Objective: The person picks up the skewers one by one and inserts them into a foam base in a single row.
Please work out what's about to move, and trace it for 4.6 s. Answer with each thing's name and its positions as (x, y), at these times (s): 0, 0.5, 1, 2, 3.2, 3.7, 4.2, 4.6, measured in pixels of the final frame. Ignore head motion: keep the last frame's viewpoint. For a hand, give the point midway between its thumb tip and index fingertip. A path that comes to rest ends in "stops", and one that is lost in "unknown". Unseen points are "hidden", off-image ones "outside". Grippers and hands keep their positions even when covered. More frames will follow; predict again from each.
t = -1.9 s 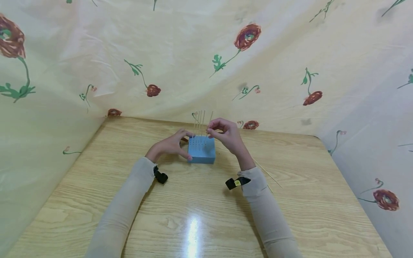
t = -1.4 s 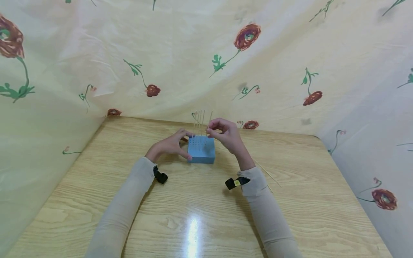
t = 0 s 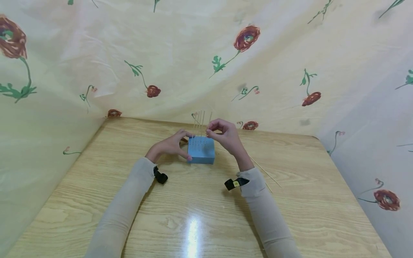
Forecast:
right hand: (213, 130) (213, 130) (213, 130) (213, 131) (237, 144) (252, 156) (258, 163) (260, 167)

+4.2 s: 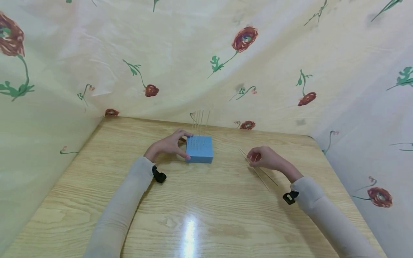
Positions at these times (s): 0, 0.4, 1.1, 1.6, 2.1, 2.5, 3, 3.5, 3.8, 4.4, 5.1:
thin wooden skewer: (254, 171) (254, 171) (250, 167) (248, 166) (247, 164) (244, 153) (236, 140) (228, 124) (221, 121) (214, 124) (213, 124)
right hand: (256, 162) (257, 166) (256, 167) (256, 168) (254, 167) (253, 156) (242, 141) (232, 129) (224, 127) (217, 130) (217, 131)

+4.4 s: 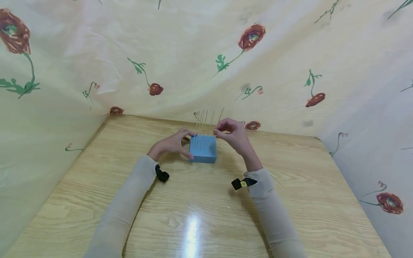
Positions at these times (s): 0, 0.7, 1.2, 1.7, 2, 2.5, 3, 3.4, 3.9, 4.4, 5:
right hand: (222, 131) (221, 132) (220, 132) (219, 133) (219, 133) (218, 133) (218, 134) (218, 134) (218, 135) (232, 137) (259, 154)

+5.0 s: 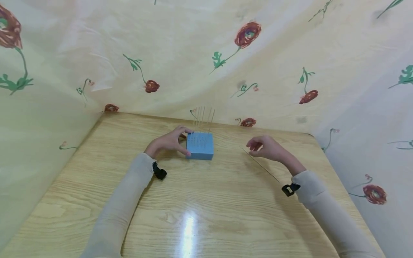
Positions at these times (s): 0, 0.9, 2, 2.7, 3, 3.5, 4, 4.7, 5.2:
thin wooden skewer: (261, 166) (260, 164) (259, 165) (256, 162) (253, 160) (246, 149) (239, 138) (231, 130) (225, 124)
right hand: (255, 150) (259, 159) (259, 160) (258, 162) (258, 161) (254, 150) (246, 141) (236, 130) (230, 126)

